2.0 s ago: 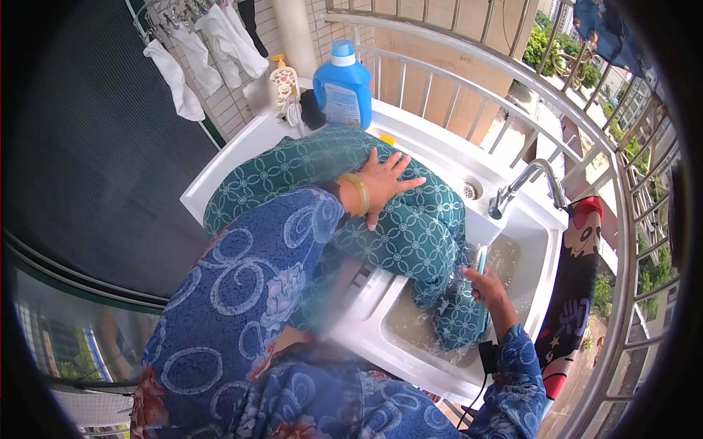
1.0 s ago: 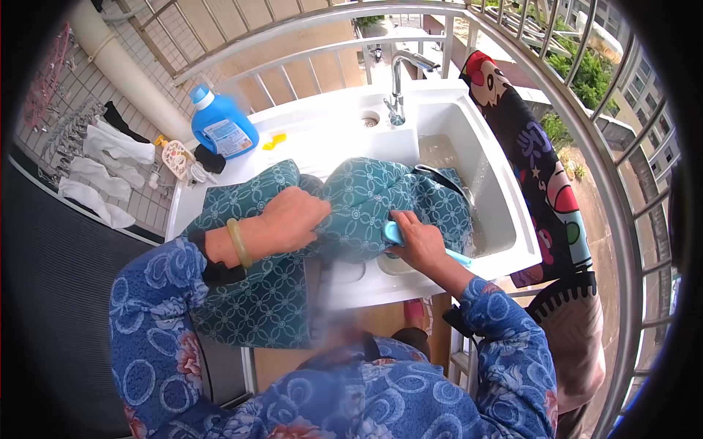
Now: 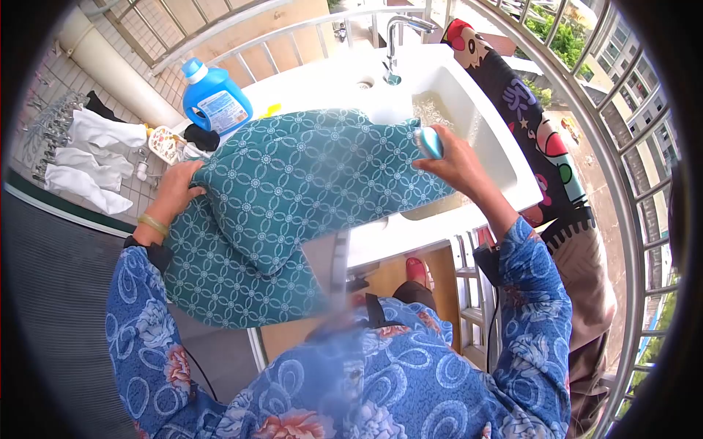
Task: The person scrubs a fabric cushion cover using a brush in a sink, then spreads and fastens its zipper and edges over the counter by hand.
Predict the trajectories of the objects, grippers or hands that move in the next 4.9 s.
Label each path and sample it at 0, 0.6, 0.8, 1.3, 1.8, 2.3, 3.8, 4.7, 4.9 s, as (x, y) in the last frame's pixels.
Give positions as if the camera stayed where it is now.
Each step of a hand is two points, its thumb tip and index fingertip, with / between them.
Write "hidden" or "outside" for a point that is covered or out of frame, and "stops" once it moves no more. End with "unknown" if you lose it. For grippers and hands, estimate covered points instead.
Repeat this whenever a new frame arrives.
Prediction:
teal patterned fabric cover: (288, 198) (314, 178) (331, 169) (330, 171) (351, 149) (358, 141) (383, 154) (397, 161) (376, 182)
light blue scrub brush: (432, 145) (443, 194) (438, 146) (408, 152) (487, 95) (498, 65) (496, 173) (531, 192) (517, 226)
left hand: (200, 190)/(201, 166) (208, 183)/(217, 139) (206, 175)/(216, 137) (210, 170)/(219, 132) (190, 172)/(201, 147) (168, 174)/(175, 153) (328, 141)/(341, 130) (338, 195)/(352, 186) (338, 232)/(351, 218)
right hand: (417, 163)/(429, 134) (453, 198)/(420, 189) (444, 158)/(424, 149) (411, 159)/(411, 148) (474, 95)/(478, 97) (478, 58)/(481, 60) (490, 183)/(487, 168) (517, 200)/(522, 192) (505, 234)/(510, 224)

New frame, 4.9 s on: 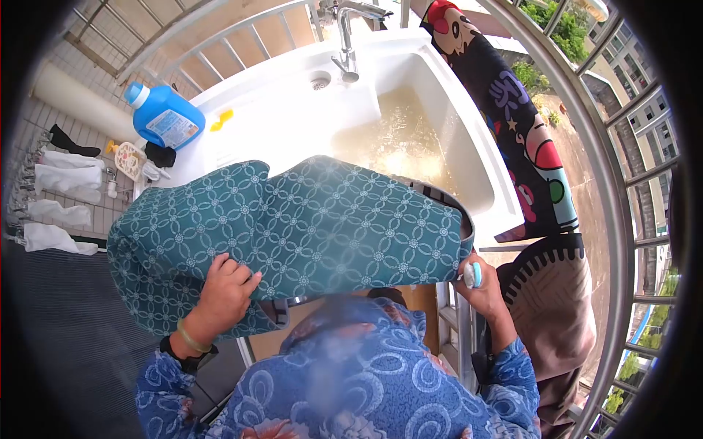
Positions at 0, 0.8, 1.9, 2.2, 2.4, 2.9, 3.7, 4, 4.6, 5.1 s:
teal patterned fabric cover: (286, 233) (244, 250) (327, 222) (424, 221) (367, 242) (358, 244) (281, 281) (228, 278) (250, 263) (237, 281)
light blue scrub brush: (473, 275) (473, 259) (489, 228) (524, 287) (500, 285) (510, 251) (495, 256) (487, 279) (491, 274) (509, 237)
left hand: (246, 292)/(259, 276) (271, 307)/(254, 285) (399, 213)/(389, 200) (359, 204)/(346, 173) (419, 257)/(417, 217) (400, 286)/(400, 258) (148, 295)/(130, 281) (161, 294)/(122, 268) (173, 248)/(151, 207) (128, 243)/(123, 241)
right hand: (456, 283)/(464, 274) (465, 258)/(453, 223) (488, 234)/(486, 221) (521, 296)/(519, 279) (498, 302)/(495, 287) (499, 274)/(481, 246) (478, 262)/(487, 246) (472, 274)/(477, 255) (475, 266)/(477, 263) (490, 225)/(495, 230)

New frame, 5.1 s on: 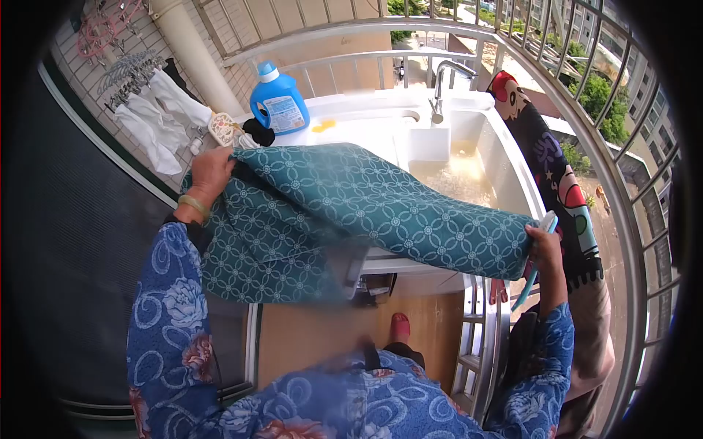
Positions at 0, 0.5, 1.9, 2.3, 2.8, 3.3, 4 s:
teal patterned fabric cover: (335, 214) (328, 226) (373, 230) (369, 247) (363, 223) (337, 180) (341, 216)
light blue scrub brush: (544, 236) (493, 251) (493, 268) (492, 265) (502, 262) (495, 211) (477, 267)
left hand: (234, 160)/(230, 156) (191, 214)/(193, 202) (424, 177)/(418, 153) (444, 184)/(426, 173) (439, 147)/(435, 140) (395, 83)/(395, 76) (385, 138)/(381, 146)
right hand: (529, 224)/(533, 231) (474, 241)/(481, 242) (477, 267)/(478, 252) (483, 268)/(478, 258) (495, 259)/(485, 264) (496, 212)/(483, 214) (472, 269)/(474, 259)

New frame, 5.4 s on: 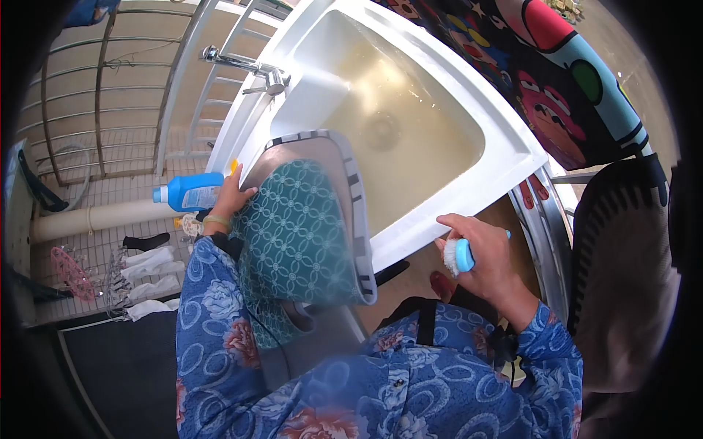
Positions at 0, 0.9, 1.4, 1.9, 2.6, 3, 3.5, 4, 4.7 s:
teal patterned fabric cover: (291, 236) (299, 240) (299, 240) (299, 240) (299, 240) (299, 240) (299, 240) (288, 239) (288, 218)
light blue scrub brush: (464, 255) (469, 157) (442, 133) (238, 167) (235, 152) (232, 174) stops
left hand: (253, 190)/(240, 166) (242, 267)/(242, 274) (246, 312)/(250, 324) (259, 363)/(264, 373) (308, 416)/(315, 423) (304, 405)/(313, 412) (272, 344)/(286, 337) (243, 339)/(259, 334) (232, 301)/(248, 302)
right hand: (444, 254)/(440, 218) (464, 150)/(454, 136) (428, 141)/(422, 97) (266, 175)/(259, 142) (246, 141)/(234, 151) (247, 153)/(224, 159) (223, 283)/(214, 270) (320, 352)/(316, 341) (314, 308)/(282, 298)

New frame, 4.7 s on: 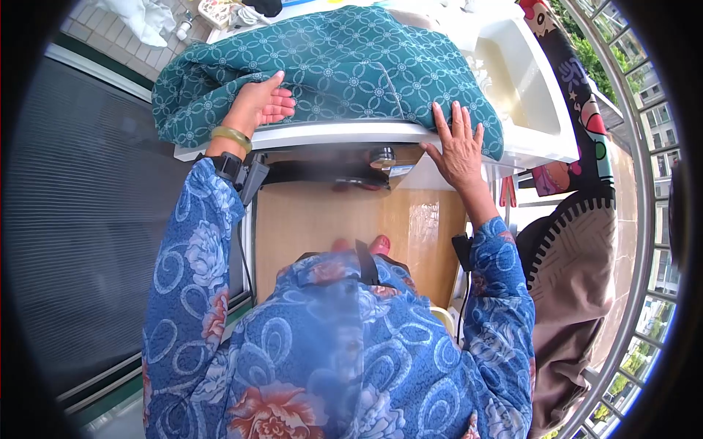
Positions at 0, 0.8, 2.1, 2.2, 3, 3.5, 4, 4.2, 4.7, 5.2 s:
teal patterned fabric cover: (330, 77) (339, 76) (339, 70) (335, 71) (332, 79) (367, 84) (368, 76) (364, 77) stops
left hand: (285, 71)/(288, 94) (278, 74)/(278, 96) (278, 73)/(275, 97) (278, 73)/(276, 97) (284, 49)/(274, 55) (378, 16)/(368, 13) (370, 13)/(369, 16) (361, 9)/(354, 10) (357, 23)/(343, 10) (373, 20)/outside
right hand: (427, 141)/(435, 104) (456, 135)/(436, 117) (468, 144)/(449, 151) (432, 160)/(429, 155) (328, 115)/(317, 76) (332, 114)/(321, 77) (332, 116)/(321, 81) (336, 122)/(322, 91) (350, 143)/(335, 112) (344, 146)/(342, 110)

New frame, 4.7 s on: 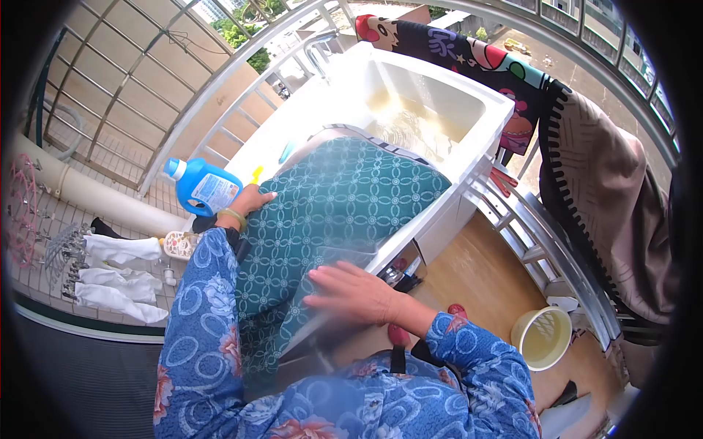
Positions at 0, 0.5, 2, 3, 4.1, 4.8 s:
teal patterned fabric cover: (324, 219) (330, 218) (339, 206) stops
left hand: (276, 197)/(260, 192) (281, 190)/(275, 164) unknown
right hand: (339, 307)/(308, 300) (341, 306)/(313, 291) (424, 178)/(430, 171) (424, 177)/(430, 183) (425, 178)/(427, 154) (426, 178)/(426, 155)

